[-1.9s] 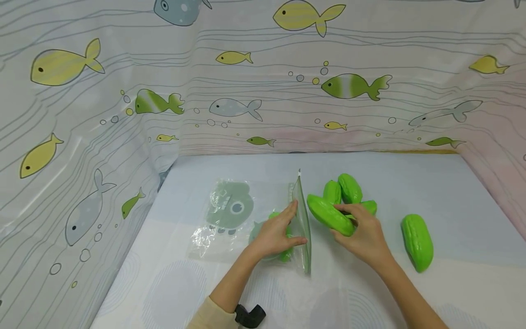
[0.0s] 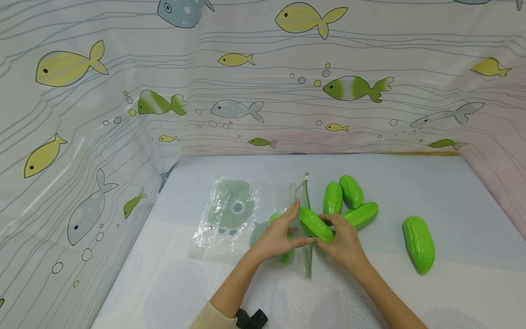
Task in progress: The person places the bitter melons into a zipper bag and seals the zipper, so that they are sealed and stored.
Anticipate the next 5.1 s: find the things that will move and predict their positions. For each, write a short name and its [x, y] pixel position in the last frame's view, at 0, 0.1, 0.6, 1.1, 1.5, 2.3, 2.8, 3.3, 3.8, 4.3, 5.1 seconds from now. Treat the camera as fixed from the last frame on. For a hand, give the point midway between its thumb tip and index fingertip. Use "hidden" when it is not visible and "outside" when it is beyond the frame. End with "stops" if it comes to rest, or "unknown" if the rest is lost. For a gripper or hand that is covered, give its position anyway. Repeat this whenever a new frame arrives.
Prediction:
green bitter melon: [316, 225] [315, 225] [310, 228] [306, 235] [307, 236] [289, 239] stops
right hand: [313, 230] [312, 230] [308, 234] [303, 243] [312, 253] [300, 265] [307, 255] [327, 246] [348, 242] [364, 240] [380, 239]

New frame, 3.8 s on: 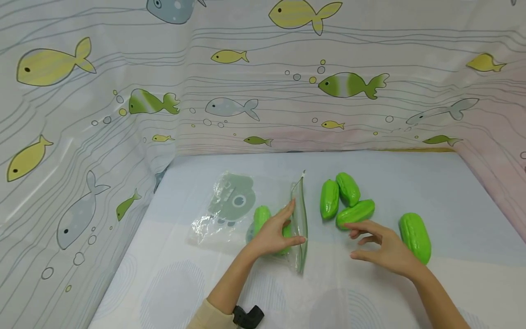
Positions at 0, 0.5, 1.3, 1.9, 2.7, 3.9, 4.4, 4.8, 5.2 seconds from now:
green bitter melon: [415, 239] [415, 239] [415, 239] [415, 239] [415, 239] [427, 241] [432, 238] [428, 235] [424, 231]
right hand: [345, 240] [361, 238] [377, 237] [392, 234] [402, 233] [415, 238] [428, 241] [427, 241] [423, 236]

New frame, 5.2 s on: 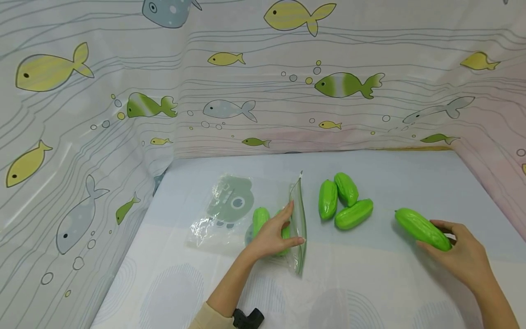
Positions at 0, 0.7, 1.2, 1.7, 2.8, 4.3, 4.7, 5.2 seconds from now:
green bitter melon: [422, 229] [400, 223] [385, 221] [370, 220] [340, 223] [316, 226] [312, 226] [308, 229]
right hand: [422, 235] [401, 227] [385, 227] [370, 226] [340, 228] [316, 230] [312, 231] [306, 232]

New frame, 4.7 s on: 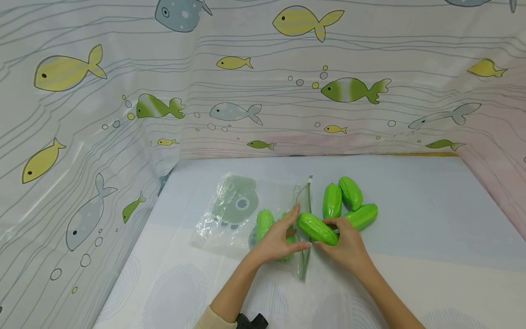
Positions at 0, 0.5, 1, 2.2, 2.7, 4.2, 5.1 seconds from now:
green bitter melon: [318, 228] [313, 231] [309, 240] [283, 233] [293, 241] stops
right hand: [317, 234] [310, 235] [310, 241] [300, 244] [296, 249] [332, 235] [351, 226]

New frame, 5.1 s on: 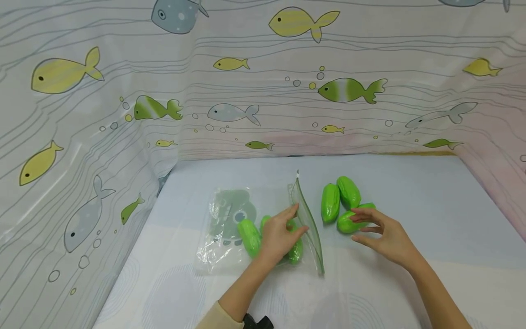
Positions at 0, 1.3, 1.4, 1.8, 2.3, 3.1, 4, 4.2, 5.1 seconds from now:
right hand: [349, 226] [302, 248] [302, 247] [305, 245] [317, 235] [332, 228] [345, 221] [349, 219] [356, 215]

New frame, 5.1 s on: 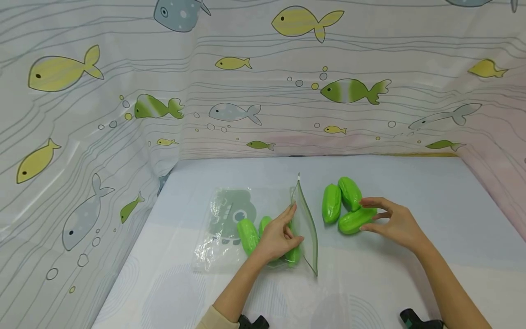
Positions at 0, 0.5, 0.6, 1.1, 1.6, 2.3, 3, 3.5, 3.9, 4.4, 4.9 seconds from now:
green bitter melon: [358, 219] [357, 219] [358, 219] [361, 223] [362, 229] [362, 226] [363, 222] [361, 221] [355, 222] [344, 223] [333, 224]
right hand: [358, 216] [356, 219] [356, 219] [358, 224] [359, 232] [358, 230] [358, 226] [357, 226] [352, 227] [340, 228] [330, 229]

